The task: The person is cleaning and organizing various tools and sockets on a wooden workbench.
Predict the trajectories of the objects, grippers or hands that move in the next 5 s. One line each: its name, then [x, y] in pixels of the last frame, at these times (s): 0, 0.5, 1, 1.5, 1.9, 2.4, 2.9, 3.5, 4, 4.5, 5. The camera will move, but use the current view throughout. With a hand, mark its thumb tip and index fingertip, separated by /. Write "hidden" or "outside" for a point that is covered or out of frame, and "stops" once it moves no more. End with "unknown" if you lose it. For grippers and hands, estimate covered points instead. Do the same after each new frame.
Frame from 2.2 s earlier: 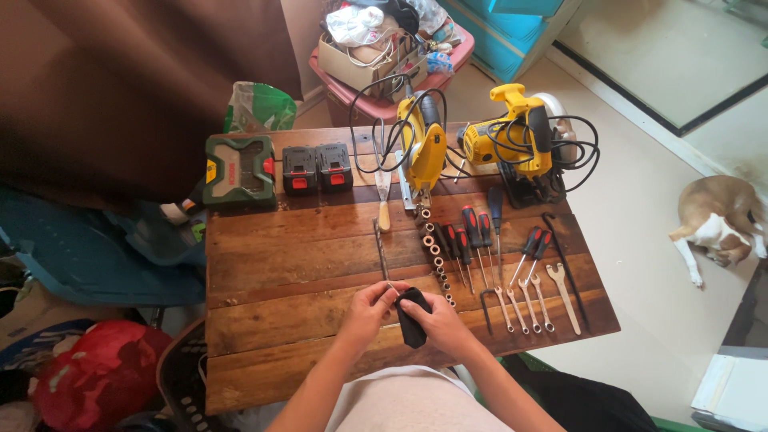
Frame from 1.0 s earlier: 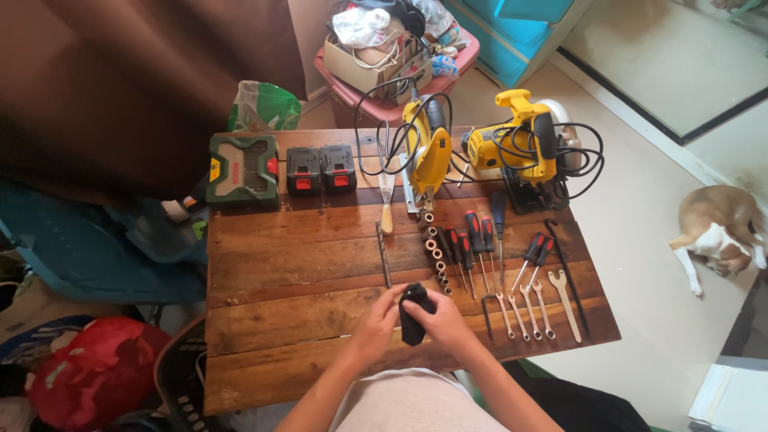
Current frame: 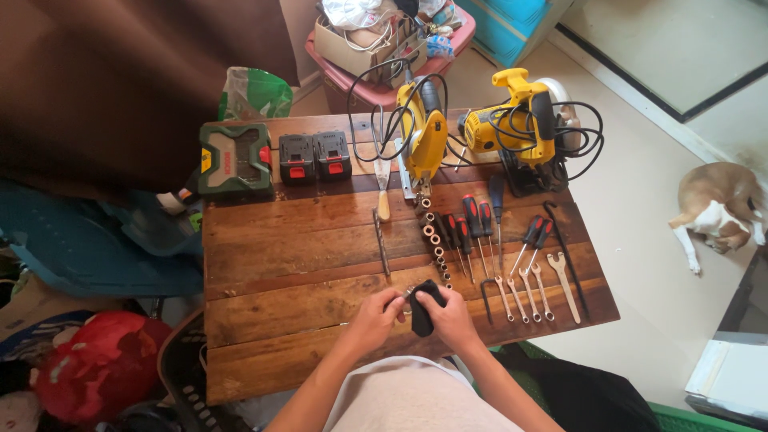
black cleaning cloth: [424, 307] [427, 305] [425, 307] [447, 304] [474, 305] [483, 327] [484, 312] [474, 285] [463, 279] [432, 279] [437, 287]
short chrome socket extension: [406, 296] [386, 294] [382, 278] [398, 265] [414, 253] [438, 292] [417, 244] [410, 197] [409, 192] [417, 196] [417, 196]
left hand: [401, 299]/[406, 302] [388, 302]/[388, 297] [388, 287]/[387, 281] [402, 266]/[405, 261] [421, 254]/[422, 249] [446, 296]/[448, 288] [416, 246]/[418, 238] [405, 200]/[403, 192] [406, 200]/[404, 187] [374, 233]/[363, 235] [380, 244]/[370, 248]
right hand: [420, 294]/[417, 297] [423, 293]/[421, 295] [420, 296]/[417, 297] [445, 294]/[442, 297] [475, 295]/[470, 298] [484, 317]/[478, 318] [486, 302]/[480, 304] [474, 274]/[470, 277] [462, 267]/[458, 274] [429, 267]/[426, 272] [435, 276]/[431, 279]

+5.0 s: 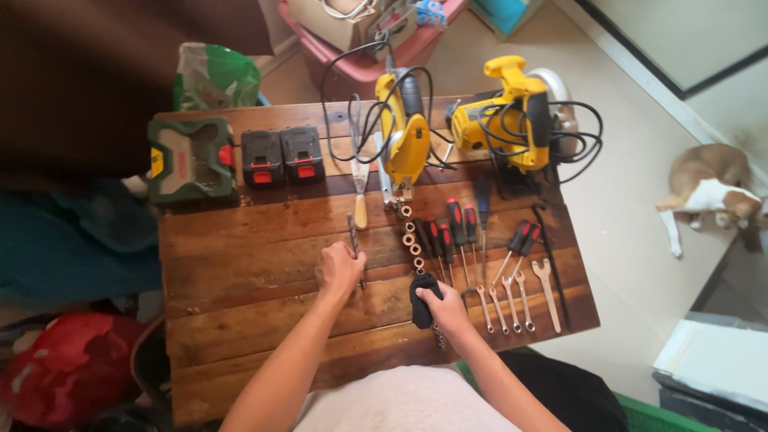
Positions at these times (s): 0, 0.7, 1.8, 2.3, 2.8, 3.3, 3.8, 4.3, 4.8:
black cleaning cloth: [422, 300] [420, 315] [416, 298] [417, 298] [433, 296] [436, 297] [440, 296] [439, 295] [445, 297]
long metal drill bit: [355, 250] [364, 308] [412, 314] [401, 330] [421, 341] [420, 358] [417, 368] stops
left hand: [363, 253]/[352, 257] [367, 301]/[366, 304] [398, 327]/[402, 336] [391, 322]/[403, 342] [409, 334]/[413, 351] [410, 339]/[416, 355] [413, 348]/[418, 360] [415, 351]/[418, 364] [409, 350]/[415, 363]
right hand: [421, 290]/[417, 290] [422, 300]/[414, 305] [413, 285]/[403, 289] [417, 278]/[404, 286] [438, 275]/[424, 279] [442, 272]/[426, 277] [440, 274]/[427, 282] [445, 271]/[429, 280] [451, 272]/[433, 283]

